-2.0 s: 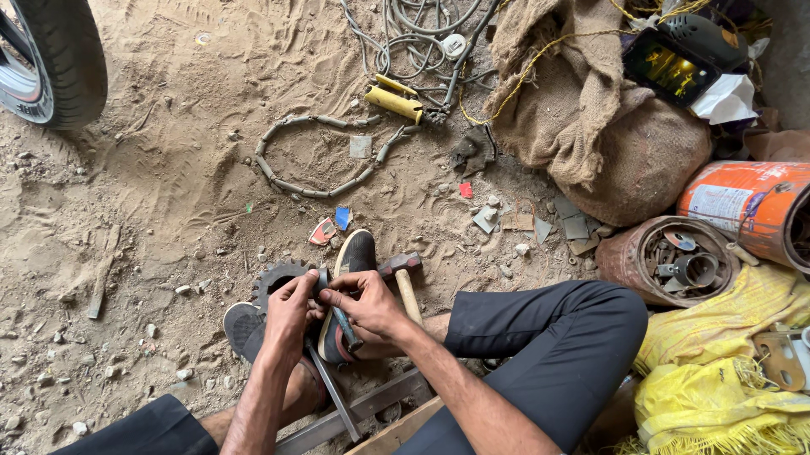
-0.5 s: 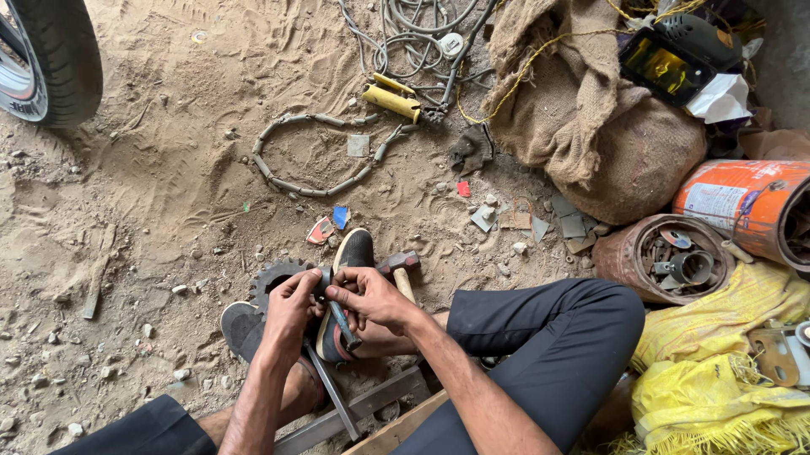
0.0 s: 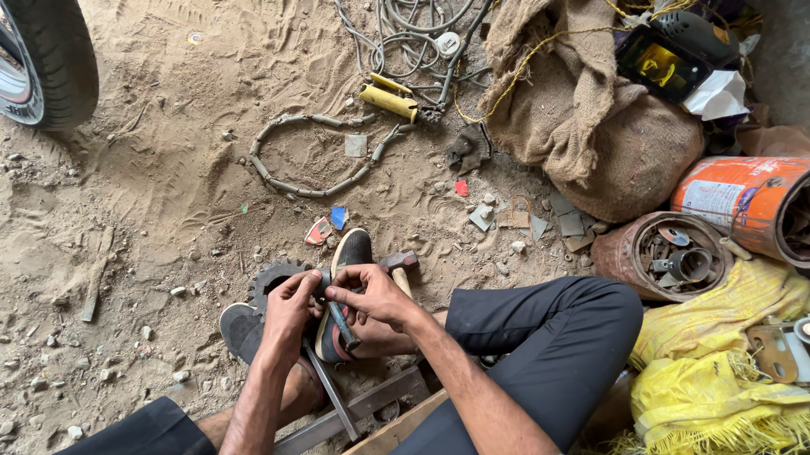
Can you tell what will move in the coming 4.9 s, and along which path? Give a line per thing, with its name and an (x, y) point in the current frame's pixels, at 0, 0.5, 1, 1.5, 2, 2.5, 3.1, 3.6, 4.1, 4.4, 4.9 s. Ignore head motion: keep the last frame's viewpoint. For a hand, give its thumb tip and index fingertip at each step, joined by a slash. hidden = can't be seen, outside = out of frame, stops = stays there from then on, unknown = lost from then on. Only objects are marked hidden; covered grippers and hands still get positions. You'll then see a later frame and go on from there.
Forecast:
short metal pipe ring: (323, 281) (318, 281) (310, 278) (316, 279) (317, 276) (307, 272) (321, 275) stops
left hand: (316, 274)/(325, 275) (321, 275)/(318, 269) (306, 269)/(305, 264) (299, 268)/(313, 278) (312, 270)/(319, 267) (293, 264)/(303, 273) (310, 268)/(320, 276) (326, 281)/(321, 259) (323, 278)/(316, 262) (310, 267)/(319, 278) (311, 269)/(321, 268)
right hand: (328, 293)/(333, 297) (332, 294)/(335, 292) (340, 274)/(336, 262) (329, 297)/(326, 287) (332, 289)/(335, 281) (346, 263)/(339, 266) (333, 293)/(333, 285) (338, 278)/(334, 279) (336, 282)/(340, 279) (332, 294)/(328, 281) (332, 295)/(330, 284)

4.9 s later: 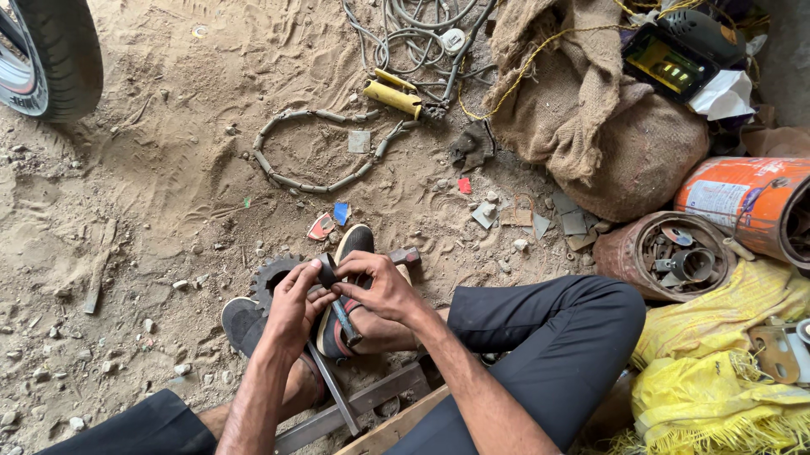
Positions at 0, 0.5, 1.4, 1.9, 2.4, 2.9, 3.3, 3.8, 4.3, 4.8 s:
short metal pipe ring: (327, 269) (326, 265) (327, 265) (324, 268) (325, 275) (327, 270) (328, 269) (324, 266) (331, 264) (299, 277)
left hand: (314, 264)/(323, 263) (319, 270)/(318, 253) (325, 270)/(325, 256) (324, 271)/(325, 252) (313, 263)/(325, 268) (323, 269)/(331, 264) (324, 268)/(331, 262) (337, 282)/(311, 241) (351, 282)/(321, 245) (320, 285)/(292, 259)
right hand: (335, 290)/(333, 280) (337, 283)/(338, 270) (340, 279)/(339, 274) (338, 282)/(337, 275) (340, 294)/(340, 284) (342, 288)/(340, 279) (340, 290)/(344, 283) (346, 260)/(339, 254) (352, 260)/(342, 272) (394, 285)/(413, 254)

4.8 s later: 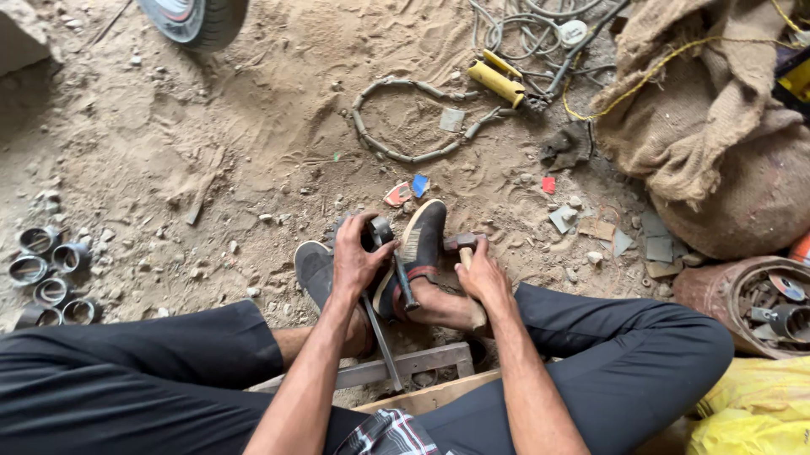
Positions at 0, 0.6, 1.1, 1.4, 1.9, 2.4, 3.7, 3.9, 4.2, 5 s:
wooden-handled hammer: (467, 257) (438, 227) (393, 235) (397, 235) (389, 236) (388, 244) (398, 237) stops
right hand: (458, 265)/(482, 240) (438, 237)/(433, 243) (410, 264)/(409, 227) (412, 265)/(409, 229) (404, 268)/(403, 232) (411, 275)/(402, 237) (407, 265)/(409, 230) (410, 269)/(408, 233) (416, 273)/(412, 232) (407, 272)/(409, 235)

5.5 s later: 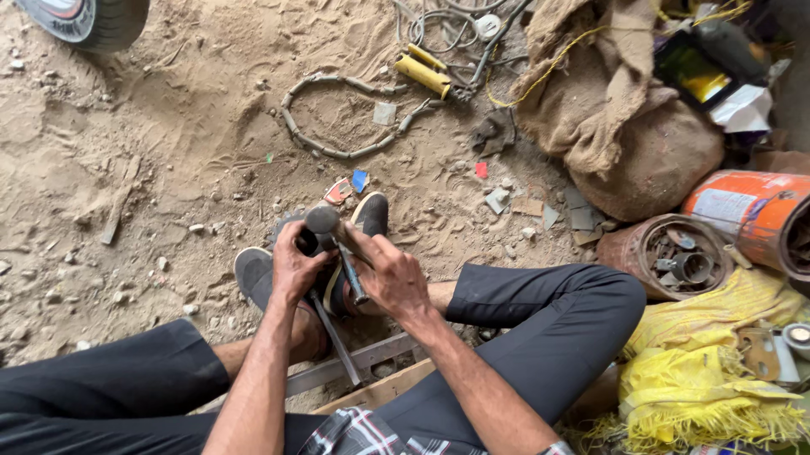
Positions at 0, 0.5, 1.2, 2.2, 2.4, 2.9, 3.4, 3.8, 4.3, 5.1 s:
short metal pipe ring: (310, 239) (314, 239) (303, 228) (311, 238) (317, 235) (314, 238) (279, 220) (309, 235) (303, 240) (299, 240)
wooden-handled hammer: (338, 231) (341, 225) (363, 220) (332, 229) (342, 221) (338, 225) (349, 229) (344, 229) (332, 234) (322, 241)
left hand: (335, 253)/(314, 225) (334, 253)/(313, 221) (325, 233)/(299, 208) (335, 252)/(309, 219) (335, 254)/(313, 220) (336, 254)/(312, 220) (298, 221)/(276, 201) (335, 246)/(307, 217) (331, 248)/(305, 219) (328, 246)/(307, 217)
right hand: (350, 262)/(348, 224) (355, 258)/(353, 219) (366, 250)/(371, 215) (347, 257)/(345, 218) (351, 253)/(351, 215) (352, 258)/(351, 219) (361, 260)/(359, 221) (357, 260)/(355, 221) (349, 261)/(343, 224) (342, 266)/(330, 229)

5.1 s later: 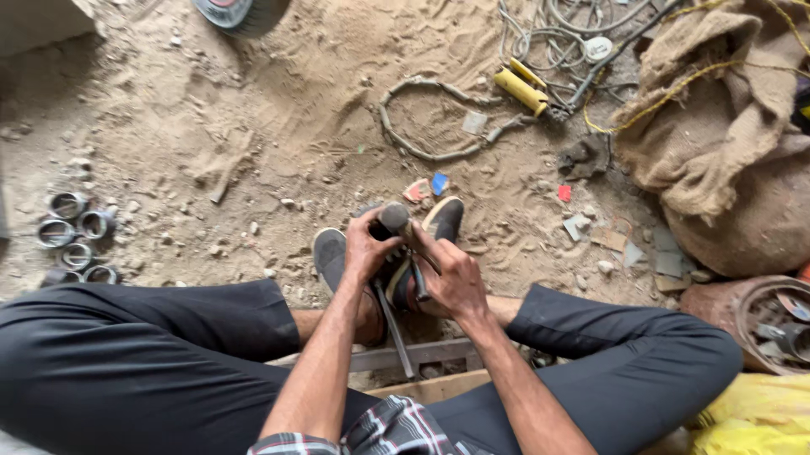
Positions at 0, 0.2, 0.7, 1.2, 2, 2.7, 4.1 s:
wooden-handled hammer: (406, 233) (403, 231) (410, 229) (415, 228) (416, 228) (421, 227) (422, 227)
right hand: (419, 260)/(417, 223) (414, 257)/(414, 221) (417, 257)/(419, 219) (424, 260)/(424, 220) (427, 257)/(430, 220) stops

